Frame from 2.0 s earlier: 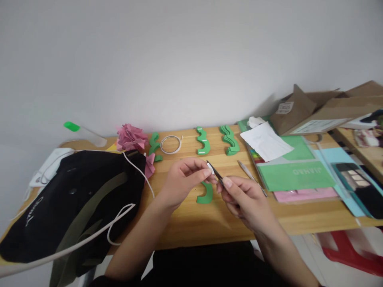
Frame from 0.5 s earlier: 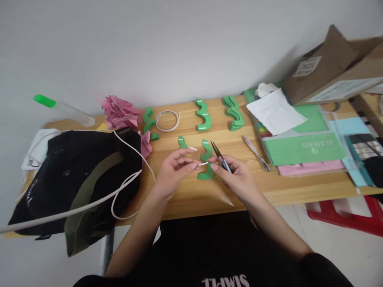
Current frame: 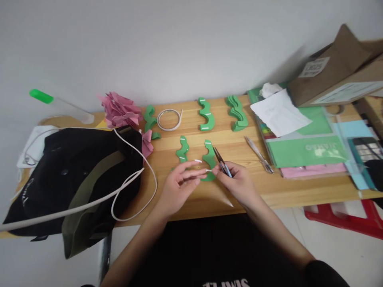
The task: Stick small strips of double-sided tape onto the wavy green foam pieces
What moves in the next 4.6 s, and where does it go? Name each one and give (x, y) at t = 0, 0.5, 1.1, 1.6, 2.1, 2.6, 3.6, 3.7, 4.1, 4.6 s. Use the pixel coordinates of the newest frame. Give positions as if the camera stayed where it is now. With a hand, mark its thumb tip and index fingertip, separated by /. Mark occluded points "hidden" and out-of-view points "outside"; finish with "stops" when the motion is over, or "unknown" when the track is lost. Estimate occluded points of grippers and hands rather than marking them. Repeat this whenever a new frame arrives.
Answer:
black and blue thread snips: (222, 163) (232, 165) (231, 161) (226, 162) (224, 161) (224, 162) (223, 163) (223, 163) (228, 163) (219, 174)
narrow white tape strip: (209, 171) (218, 169) (216, 164) (212, 164) (211, 163) (211, 163) hidden hidden hidden hidden
left hand: (203, 179)/(200, 164) (209, 204)/(214, 190) (211, 207)/(214, 188) (211, 205)/(213, 187) (211, 204)/(212, 187) (211, 205)/(212, 187) (213, 188)/(214, 171) (215, 188)/(214, 170) (217, 193)/(213, 174) (216, 197)/(213, 174)
right hand: (210, 171)/(213, 174) (221, 167)/(225, 174) (220, 164)/(225, 173) (216, 167)/(217, 167) (215, 168)/(215, 165) (215, 168)/(215, 166) (216, 168)/(212, 167) (215, 168)/(212, 166) (221, 167)/(215, 165) (219, 178)/(210, 165)

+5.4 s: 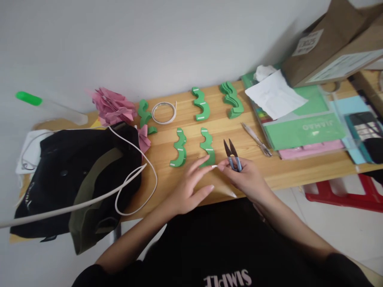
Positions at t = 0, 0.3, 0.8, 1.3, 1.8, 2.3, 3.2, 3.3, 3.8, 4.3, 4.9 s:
black and blue thread snips: (233, 157) (233, 158) (231, 157) (218, 159) (217, 158) (216, 159) (214, 160) (214, 160) (213, 160) (215, 160) (222, 156)
narrow white tape strip: (214, 167) (216, 166) (215, 164) (204, 167) stops
left hand: (212, 186)/(216, 166) (208, 199)/(206, 176) (210, 202)/(206, 175) (210, 202)/(206, 175) (207, 201)/(203, 177) (208, 200)/(202, 176) (207, 201)/(203, 177) (207, 200)/(203, 177) (208, 199)/(203, 176) (211, 198)/(203, 174) (215, 191)/(202, 168)
right hand: (217, 166)/(219, 169) (218, 164)/(222, 169) (219, 161)/(225, 167) (207, 165)/(210, 169) (208, 165)/(209, 166) (206, 168)/(208, 168) (205, 167)/(207, 169) (206, 167)/(206, 169) (205, 166)/(207, 169) (208, 166)/(216, 176) (216, 161)/(212, 165)

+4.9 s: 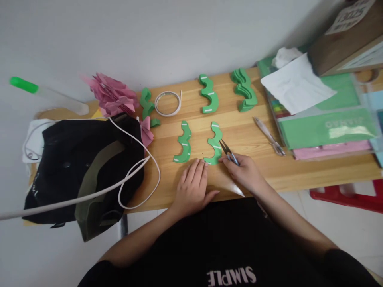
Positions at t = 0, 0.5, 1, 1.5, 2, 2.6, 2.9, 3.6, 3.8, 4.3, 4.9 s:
black and blue thread snips: (229, 153) (229, 154) (241, 148) (232, 144) (231, 142) (220, 85) (216, 86) (221, 83) (231, 81) (215, 122) (212, 127)
wavy green foam piece with tape: (215, 142) (215, 142) (215, 142) (212, 142) (215, 141) (208, 93) (207, 93) (208, 92) stops
left hand: (220, 190)/(207, 165) (223, 188)/(210, 164) (203, 174)/(202, 161) (216, 167)/(214, 153) (216, 164)/(219, 155) (180, 128)/(180, 122) (171, 128)/(172, 123) (174, 129)/(175, 124) (172, 126)/(174, 123) (151, 112)/(152, 113) (144, 107)/(149, 110)
right hand: (222, 159)/(217, 162) (223, 159)/(219, 163) (230, 154)/(226, 159) (222, 151)/(220, 154) (220, 149)/(227, 157) (211, 96)/(220, 98) (210, 97)/(215, 100) (215, 94)/(221, 99) (224, 92)/(231, 98) (212, 127)/(211, 133) (209, 130)/(209, 139)

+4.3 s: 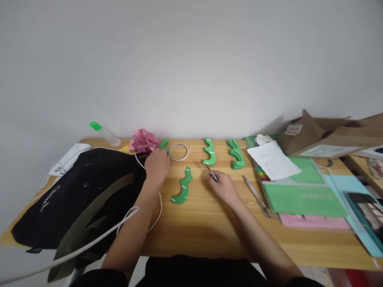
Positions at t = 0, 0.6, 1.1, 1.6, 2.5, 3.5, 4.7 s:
black and blue thread snips: (212, 173) (210, 177) (209, 177) (218, 169) (226, 176) (234, 187) (219, 185)
wavy green foam piece: hidden hidden hidden (201, 160) (208, 174) (218, 187) (208, 199)
wavy green foam piece: hidden hidden hidden hidden (200, 167) (172, 153) (172, 153)
left hand: (167, 156)/(166, 156) (162, 152)/(164, 153) (164, 151)/(164, 150) (195, 165)/(192, 158) (197, 177)/(195, 171) (193, 172)/(193, 169) (180, 145)/(179, 147)
right hand: (210, 177)/(208, 182) (207, 179)/(206, 186) (207, 179)/(206, 185) (211, 170)/(205, 176) (213, 181)/(217, 186) (223, 196)/(228, 202) (211, 187)/(215, 197)

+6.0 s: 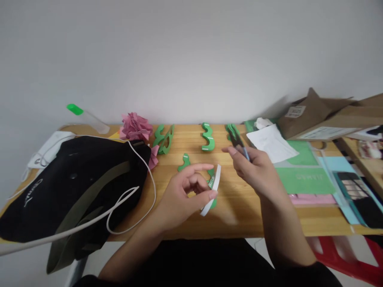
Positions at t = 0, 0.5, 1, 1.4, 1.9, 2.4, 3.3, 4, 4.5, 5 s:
black and blue thread snips: (239, 146) (251, 144) (253, 147) (232, 175) (229, 174) (230, 174) (250, 167) (247, 128) (291, 123) (264, 132)
roll of white double-sided tape: (211, 196) (213, 197) (205, 190) (206, 190) (207, 191) (207, 190) (186, 138) (202, 144) (204, 159) (188, 138)
wide white tape strip: hidden hidden hidden hidden hidden hidden hidden (219, 140) (253, 131) (233, 143)
left hand: (218, 192)/(215, 169) (218, 194)/(218, 177) (209, 184)/(208, 177) (209, 190)/(210, 180) (210, 192)/(211, 182) (211, 192)/(212, 181) (190, 142)/(196, 140) (204, 152)/(213, 140) (205, 161)/(211, 150) (195, 142)/(199, 139)
right hand: (228, 149)/(223, 158) (226, 152)/(229, 159) (259, 146)/(236, 158) (235, 173)/(235, 193) (229, 173)/(236, 194) (231, 174)/(238, 195) (255, 169)/(252, 188) (228, 133)/(229, 137) (264, 125)/(264, 130) (242, 135)/(240, 140)

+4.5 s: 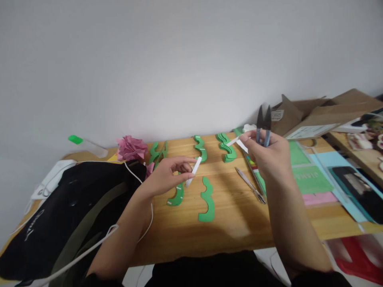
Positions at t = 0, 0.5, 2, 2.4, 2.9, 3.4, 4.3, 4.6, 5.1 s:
black and blue thread snips: (263, 131) (242, 141) (228, 181) (227, 185) (226, 186) (225, 186) (223, 185) (223, 186) (229, 174)
roll of white double-sided tape: (193, 172) (181, 152) (172, 159) stops
wide white tape strip: (233, 141) (218, 154) (201, 177) (208, 185) (209, 187) (209, 188) (208, 188) (207, 190) (202, 177)
short white tape piece: hidden hidden hidden hidden hidden hidden hidden (207, 172) (196, 158)
left hand: (194, 174)/(199, 162) (188, 155)/(191, 152) (205, 185)/(204, 171) (211, 194)/(211, 179) (212, 196)/(211, 182) (213, 197)/(212, 183) (212, 198)/(211, 182) (211, 199)/(210, 180) (201, 185)/(200, 162)
right hand: (241, 135)/(243, 138) (223, 146)/(224, 150) (229, 176)/(234, 198) (224, 180)/(240, 204) (224, 181)/(240, 205) (222, 179)/(240, 206) (220, 184)/(238, 205) (217, 186)/(240, 205) (229, 164)/(228, 190)

